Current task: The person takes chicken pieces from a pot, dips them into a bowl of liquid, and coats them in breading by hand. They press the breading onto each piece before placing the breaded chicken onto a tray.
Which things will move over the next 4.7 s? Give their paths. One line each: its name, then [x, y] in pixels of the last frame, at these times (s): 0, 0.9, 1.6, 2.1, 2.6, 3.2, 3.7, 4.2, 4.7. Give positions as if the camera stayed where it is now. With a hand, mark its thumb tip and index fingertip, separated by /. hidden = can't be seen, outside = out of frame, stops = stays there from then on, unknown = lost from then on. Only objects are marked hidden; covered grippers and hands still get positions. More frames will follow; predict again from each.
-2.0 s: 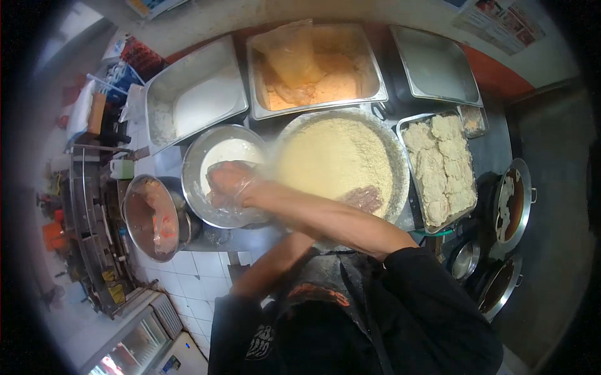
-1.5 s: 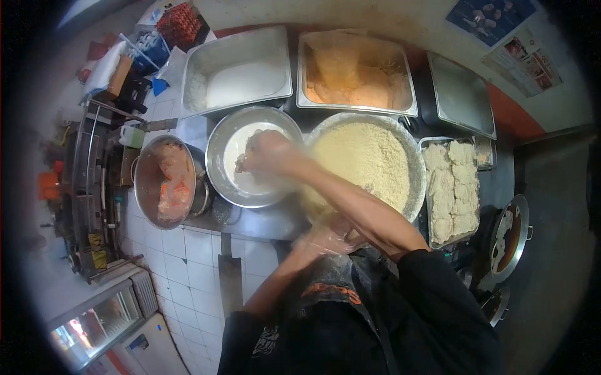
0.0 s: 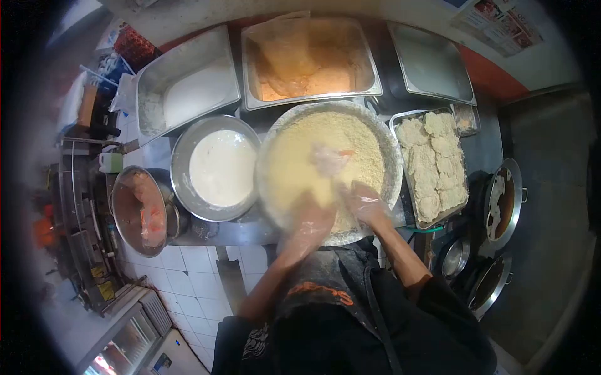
chicken piece: [330, 159] [330, 154] hidden hidden hidden hidden [310, 149] [337, 151] hidden
left hand: [336, 203]/[309, 193] [328, 190]/[338, 168] unknown
right hand: [344, 186]/[353, 193] [331, 155]/[332, 147] [297, 177]/[286, 157] [301, 186]/[289, 165] [303, 169]/[292, 151] [296, 177]/[287, 156] [316, 158]/[316, 133] [338, 152]/[339, 135] [299, 166]/[286, 146]

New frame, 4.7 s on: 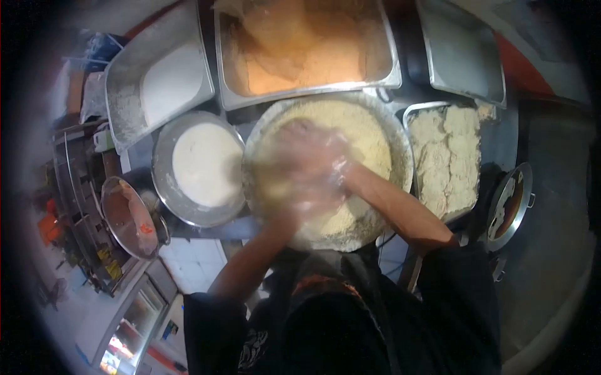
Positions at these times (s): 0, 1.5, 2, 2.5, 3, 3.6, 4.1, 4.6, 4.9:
chicken piece: hidden hidden hidden [348, 157] [344, 172] [343, 163] [394, 162] [459, 201] [455, 199]
left hand: [323, 196]/[331, 189] [316, 180]/[315, 164] [314, 191]/[314, 175] [324, 213]/[322, 197] [316, 221]/[318, 206] [314, 219]/[316, 207] [311, 217]/[315, 204] [312, 211]/[314, 198] [312, 211]/[313, 197]
right hand: [291, 167]/[276, 142] [295, 160]/[276, 141] [297, 175]/[280, 153] [347, 180]/[355, 153] [335, 171]/[354, 160] [334, 160]/[350, 144] [403, 183]/[409, 164] [465, 217]/[470, 206] [452, 214]/[452, 210]

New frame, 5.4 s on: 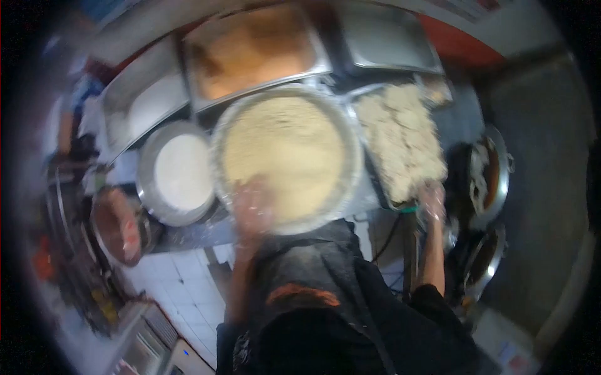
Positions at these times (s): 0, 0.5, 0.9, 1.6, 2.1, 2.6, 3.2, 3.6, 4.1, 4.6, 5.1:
chicken piece: hidden hidden hidden hidden [105, 243] [144, 238] [173, 214] [197, 225] [188, 219] [171, 209] [176, 179]
left hand: [270, 193]/[268, 180] [110, 228]/[107, 223] [134, 215]/[128, 208] [122, 228]/[114, 223] [102, 249]/[101, 248] [131, 246]/[123, 229] [174, 212]/[182, 199] [182, 226]/[191, 208] [183, 223]/[188, 207] [173, 222]/[177, 216] [165, 232]/[170, 227]
right hand: [421, 183]/[429, 180] [357, 160]/[363, 151] [305, 168]/[312, 159] [284, 181]/[288, 168] [202, 219]/[200, 205] [156, 242]/[153, 224] [181, 248]/[182, 229] [195, 210]/[201, 194] [189, 201]/[192, 194] [156, 199]/[161, 190] [177, 190]/[182, 183]

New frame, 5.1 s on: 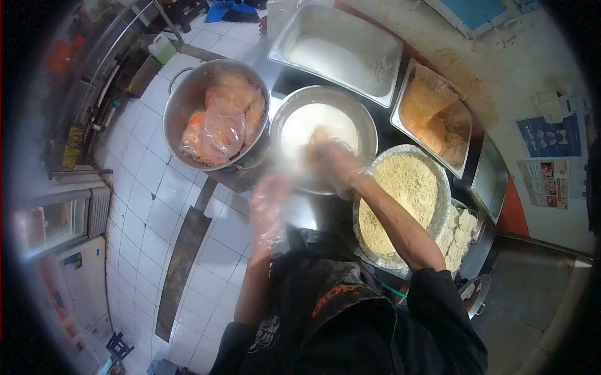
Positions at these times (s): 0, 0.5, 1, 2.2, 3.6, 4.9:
chicken piece: [319, 142] [338, 138] [359, 122] [359, 148] [418, 184] [416, 209]
left hand: [283, 177]/[284, 175] [283, 180]/[282, 176] [307, 186]/[303, 179] [413, 222]/[430, 201] [383, 255]/[397, 241] [406, 218]/[404, 192]
right hand: [314, 152]/[318, 150] [347, 128]/[349, 128] [376, 118]/[377, 112] [370, 173]/[364, 168] [421, 179]/[420, 182] [422, 215]/[415, 210]

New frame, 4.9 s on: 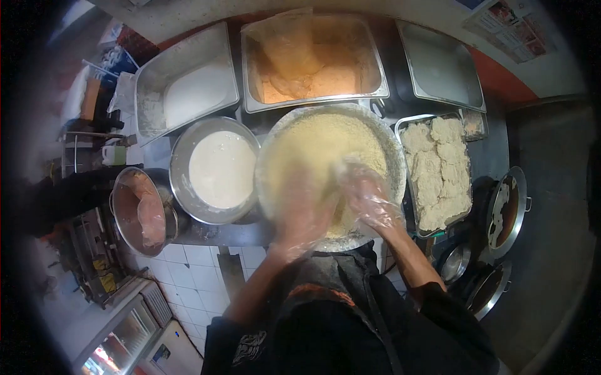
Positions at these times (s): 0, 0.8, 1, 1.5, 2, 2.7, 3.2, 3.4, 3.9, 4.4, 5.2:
chicken piece: [342, 172] hidden hidden hidden hidden hidden hidden [334, 147] hidden hidden hidden
left hand: [329, 194]/[310, 167] [332, 179]/[329, 152] [329, 183]/[326, 163] [336, 168]/[346, 161] [337, 187]/[335, 162] [321, 202]/[325, 180] [305, 164]/[308, 149] [321, 174]/[330, 155] [324, 183]/[334, 175] [315, 196]/[319, 184] [304, 216]/[306, 193]
right hand: [350, 177]/[346, 172] [336, 169]/[333, 162] [308, 156]/[297, 139] [310, 144]/[295, 135] [294, 161]/[282, 146] [284, 183]/[274, 167] [353, 151]/[355, 136] [329, 143]/[326, 132] [295, 171]/[285, 144] [282, 183]/[273, 159] [281, 181]/[277, 174]

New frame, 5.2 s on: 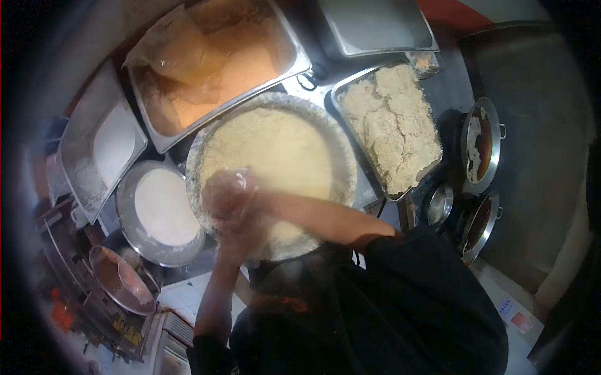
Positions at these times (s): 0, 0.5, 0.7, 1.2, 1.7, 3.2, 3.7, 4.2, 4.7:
chicken piece: hidden hidden [272, 166] [273, 167] [285, 179] [404, 169] hidden hidden hidden
clear plastic bag: [134, 283] [134, 283] [134, 283] [134, 283] [134, 283] [134, 283] [131, 281] [112, 273] [118, 237]
left hand: [263, 223]/[255, 201] [266, 215]/[259, 205] [272, 226]/[261, 206] [263, 224]/[258, 205] [262, 227]/[257, 212] [261, 225]/[256, 212] [135, 306]/[119, 308] [103, 312]/[105, 306] [109, 271]/[115, 268]
right hand: [222, 205]/[217, 197] [219, 205]/[208, 190] [259, 175]/[265, 151] [258, 172]/[266, 152] [286, 182]/[293, 141] [408, 149]/[410, 139] [309, 197]/[305, 183] [253, 225]/[250, 210] [248, 212]/[244, 194]

